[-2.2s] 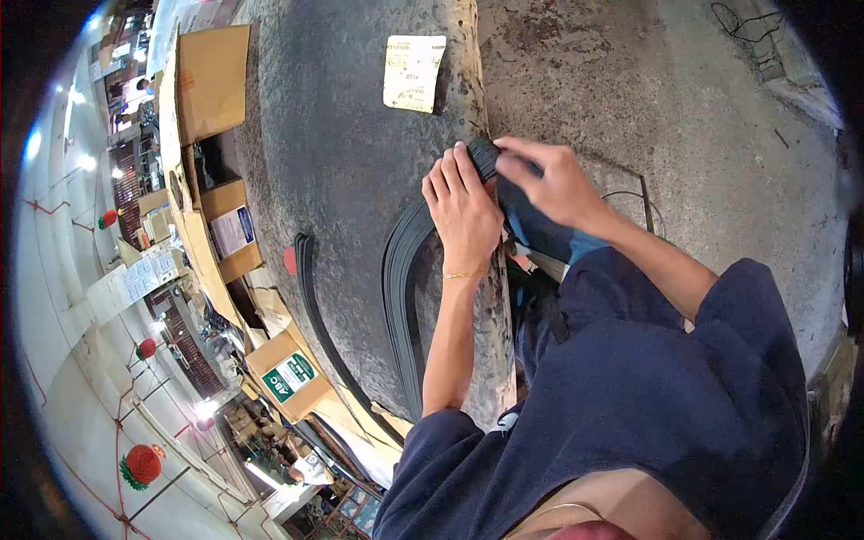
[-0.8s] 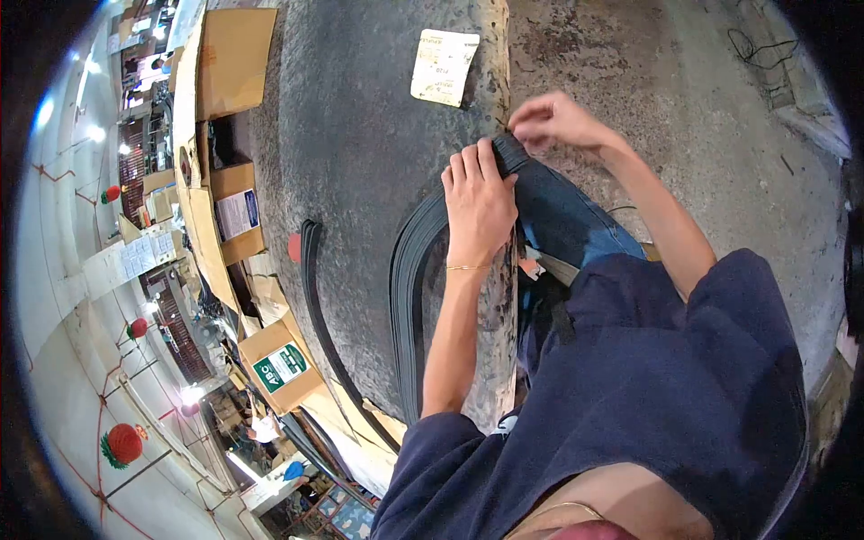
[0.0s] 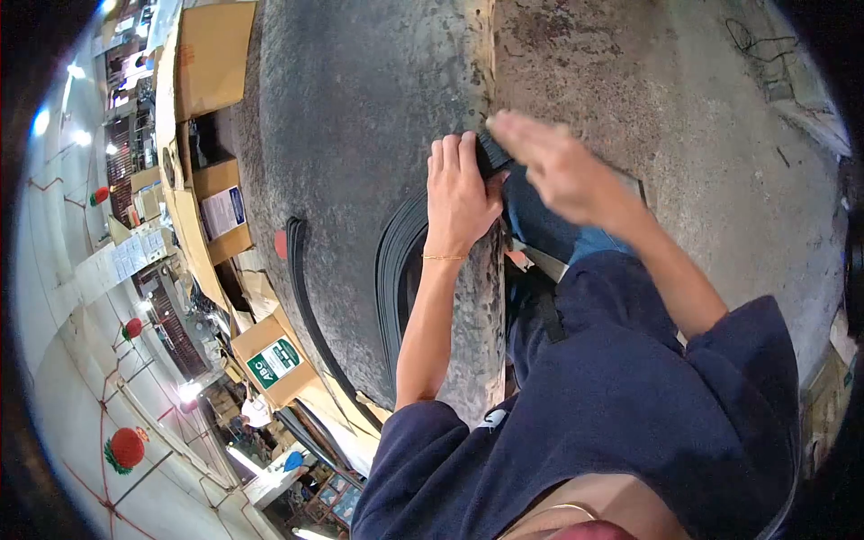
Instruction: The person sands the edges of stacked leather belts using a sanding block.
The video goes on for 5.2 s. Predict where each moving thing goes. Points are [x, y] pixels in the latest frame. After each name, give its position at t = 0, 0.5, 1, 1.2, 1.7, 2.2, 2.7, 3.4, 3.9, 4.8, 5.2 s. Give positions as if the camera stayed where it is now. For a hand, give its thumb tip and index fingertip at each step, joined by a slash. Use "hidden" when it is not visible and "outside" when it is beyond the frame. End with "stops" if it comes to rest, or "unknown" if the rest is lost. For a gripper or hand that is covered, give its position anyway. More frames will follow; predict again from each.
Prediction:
yellow and red sanding block: [510, 132] [514, 152] [523, 143] [542, 135] [525, 142] [516, 147] [521, 153] [517, 141] [513, 140] [499, 153] [536, 142]
right hand: [522, 165]/[498, 124] [487, 176]/[482, 135] [508, 150]/[504, 126] [539, 130]/[528, 121] [516, 157]/[510, 132] [500, 184]/[484, 147] [527, 154]/[518, 138] [527, 157]/[506, 124] [532, 162]/[505, 117] [521, 177]/[505, 140] [550, 169]/[533, 130]

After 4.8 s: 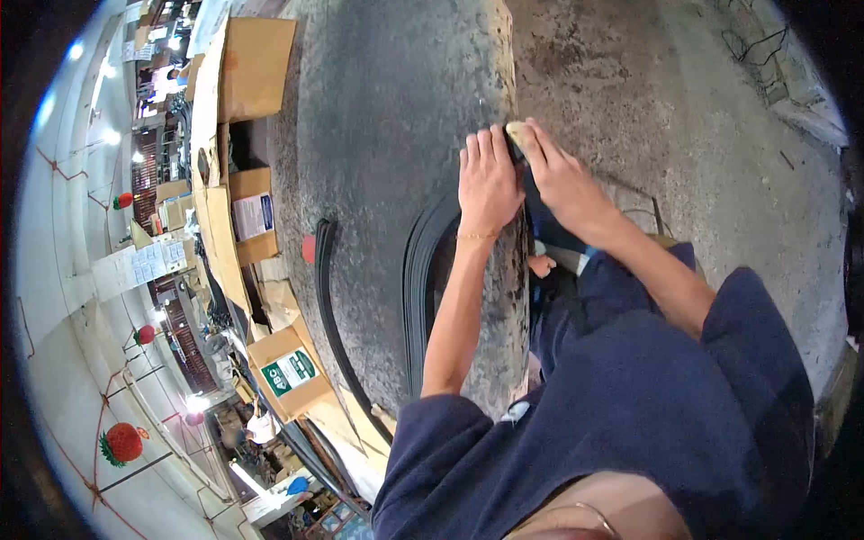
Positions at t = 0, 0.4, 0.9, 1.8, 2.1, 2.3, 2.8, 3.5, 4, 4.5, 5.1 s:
yellow and red sanding block: [521, 139] [553, 135] [528, 118] [512, 123] [550, 130] [475, 45] [442, 83] stops
thick stack of black leather belts: [424, 243] [421, 235] [420, 237] [424, 234] [422, 236] [423, 234] [425, 230] [445, 231] [442, 233] [439, 236] [431, 246]
left hand: [519, 163]/[495, 129] [519, 160]/[495, 123] [516, 166]/[496, 131] [518, 158]/[494, 123] [520, 160]/[495, 125] [523, 161]/[494, 127] [523, 168]/[502, 128] [541, 209]/[531, 157] [543, 210]/[529, 158] [541, 213]/[527, 163] [534, 229]/[515, 176]
right hand: [541, 162]/[526, 128] [566, 160]/[550, 127] [551, 153]/[534, 119] [540, 144]/[515, 106] [556, 150]/[534, 124] [509, 76]/[478, 38] [525, 101]/[520, 91] [552, 170]/[538, 169] [554, 171]/[535, 168] [554, 178]/[532, 174] [544, 181]/[527, 180]

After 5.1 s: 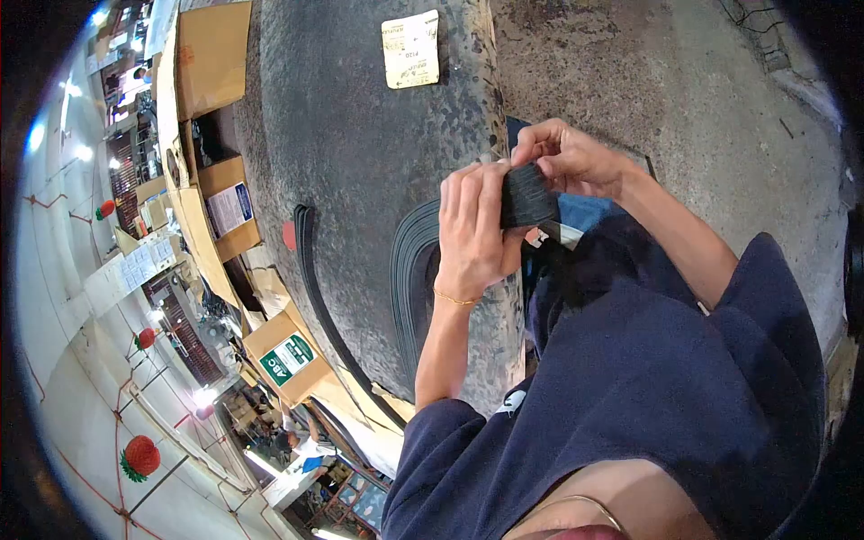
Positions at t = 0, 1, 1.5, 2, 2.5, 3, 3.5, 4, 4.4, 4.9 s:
thick stack of black leather belts: [409, 247] [353, 392] [371, 372] [373, 350] [385, 277] [392, 254] [401, 232] [396, 241] [397, 236] [399, 234]
left hand: [525, 218]/[501, 161] [423, 352]/[355, 257] [442, 247]/[397, 224] [462, 251]/[431, 210] [496, 174]/[460, 145] [499, 157]/[464, 121] [516, 146]/[467, 105] [512, 143]/[466, 106] [511, 144]/[465, 105] [504, 141]/[464, 103]
right hand: [536, 165]/[515, 163] [411, 348]/[358, 305] [443, 313]/[372, 304] [463, 285]/[406, 309] [492, 200]/[464, 142] [515, 165]/[469, 116] [523, 142]/[515, 102] [535, 134]/[497, 95] [534, 145]/[507, 92] [539, 140]/[498, 92]

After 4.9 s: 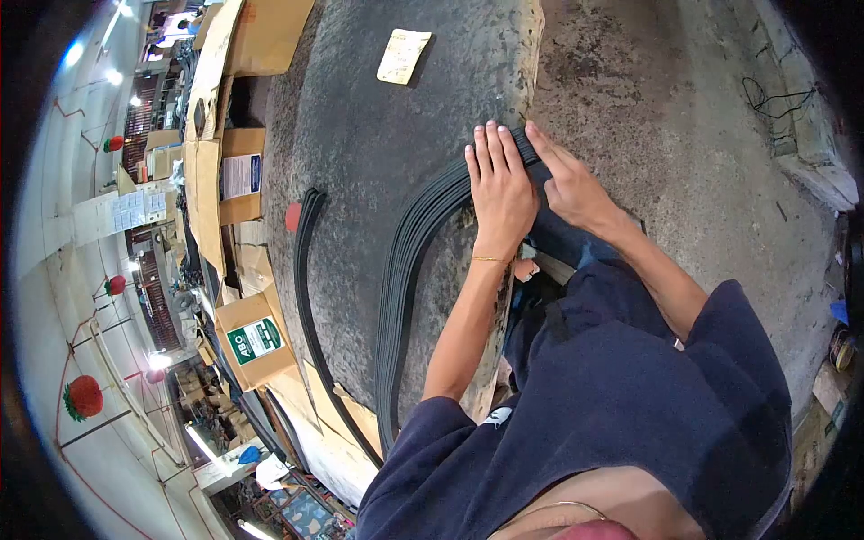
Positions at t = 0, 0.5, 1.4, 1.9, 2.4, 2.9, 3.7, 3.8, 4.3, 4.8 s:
thick stack of black leather belts: [412, 229] [413, 231] [414, 234] [414, 233] [415, 230] [413, 229] [414, 229] [415, 228] [406, 237] [403, 247]
right hand: [555, 175]/[531, 125] [549, 172]/[530, 123] [539, 163]/[527, 124] [539, 161]/[527, 122] [540, 162]/[526, 124] [542, 160]/[543, 148] [545, 163]/[526, 127] [542, 165]/[525, 127] [547, 147]/[530, 105] [547, 160]/[521, 121]

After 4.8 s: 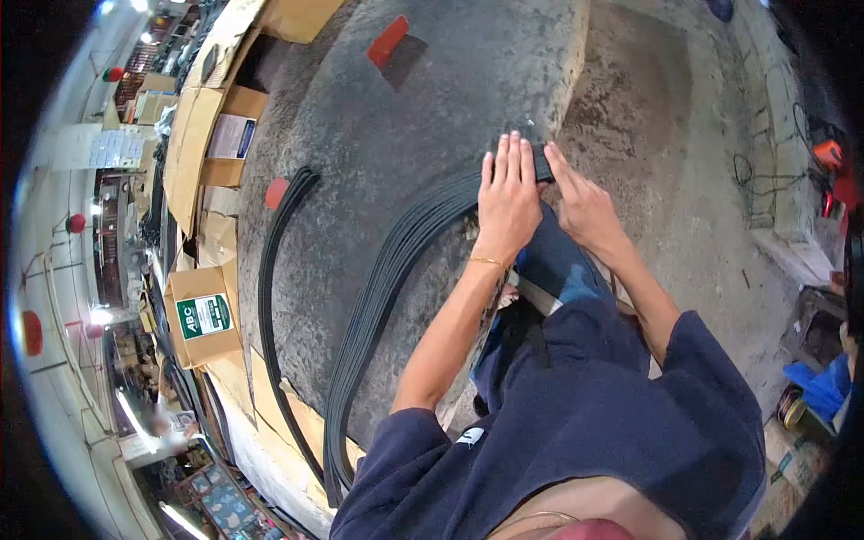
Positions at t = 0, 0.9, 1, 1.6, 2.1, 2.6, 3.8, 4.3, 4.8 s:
yellow and red sanding block: [387, 42] [402, 45] [430, 42] [509, 169] [502, 162] [563, 187] [571, 192] [564, 179] [572, 166]
left hand: [542, 184]/[523, 141] [544, 185]/[522, 139] [544, 185]/[522, 139] [535, 201]/[534, 157] [539, 200]/[530, 159] [542, 186]/[524, 137] stops
right hand: [563, 192]/[550, 151] [410, 44]/[413, 35] [454, 20]/[461, 14] [496, 204]/[505, 164] [490, 180]/[513, 133] [577, 204]/[555, 166] [587, 217]/[574, 177] [580, 204]/[569, 165] [584, 189]/[575, 149]

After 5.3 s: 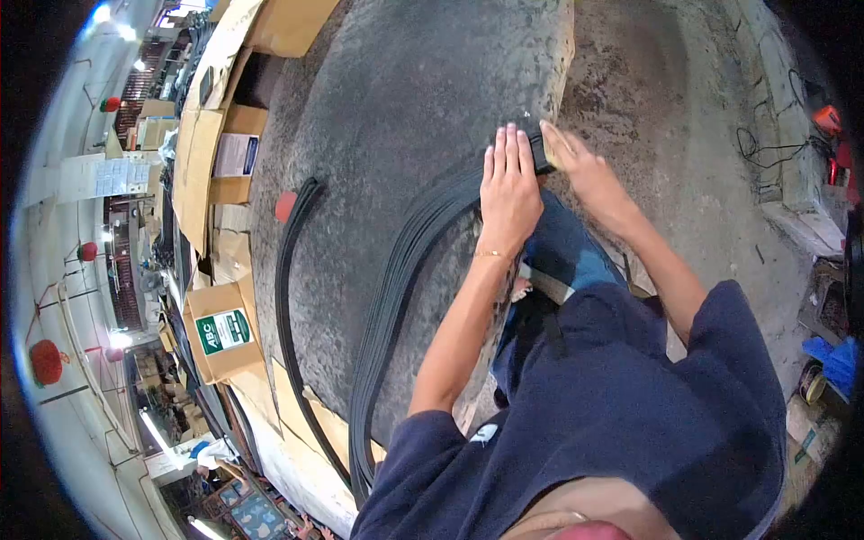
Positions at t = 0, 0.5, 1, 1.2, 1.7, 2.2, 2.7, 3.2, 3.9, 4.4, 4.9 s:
yellow and red sanding block: [555, 146] [544, 146] [564, 145] [550, 146] [573, 161] [564, 154] [557, 145] [539, 154] stops
right hand: [563, 165]/[542, 120] [560, 173]/[537, 129] [575, 171]/[557, 123] [562, 162]/[537, 119] [582, 177]/[564, 141] [580, 183]/[552, 138] [578, 155]/[555, 120] [549, 171]/[535, 133] [546, 178]/[537, 138] [552, 172]/[545, 132] [551, 173]/[545, 133]

